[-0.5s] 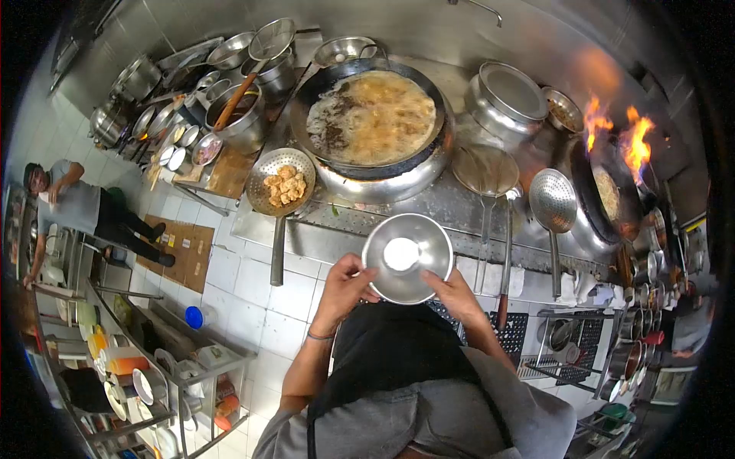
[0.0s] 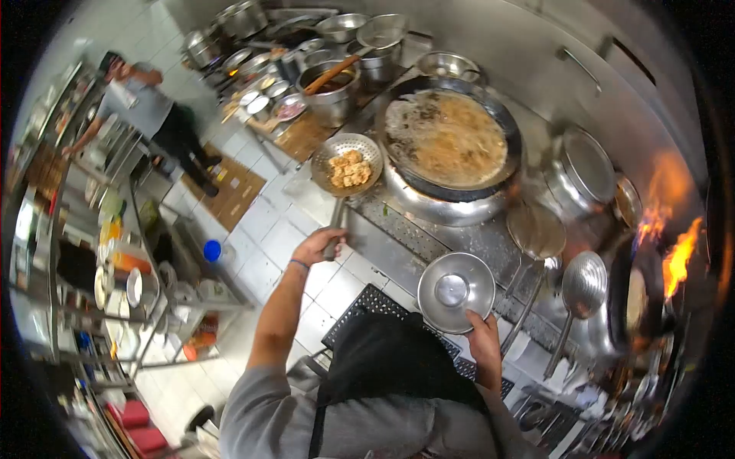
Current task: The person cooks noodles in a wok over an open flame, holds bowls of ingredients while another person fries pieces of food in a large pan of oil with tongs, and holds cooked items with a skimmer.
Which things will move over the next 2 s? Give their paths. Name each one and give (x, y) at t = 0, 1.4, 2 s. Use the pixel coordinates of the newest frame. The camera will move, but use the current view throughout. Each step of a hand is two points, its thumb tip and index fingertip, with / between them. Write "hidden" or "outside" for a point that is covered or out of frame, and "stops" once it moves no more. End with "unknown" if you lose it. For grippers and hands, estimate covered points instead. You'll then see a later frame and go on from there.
small steel bowl: (456, 293) (311, 393) (313, 424)
perforated skimmer with fried pieces: (346, 174) outside hidden
left hand: (342, 230)/(342, 235) outside outside
right hand: (469, 311)/(466, 303) (334, 392)/(333, 389) (331, 420)/(329, 418)

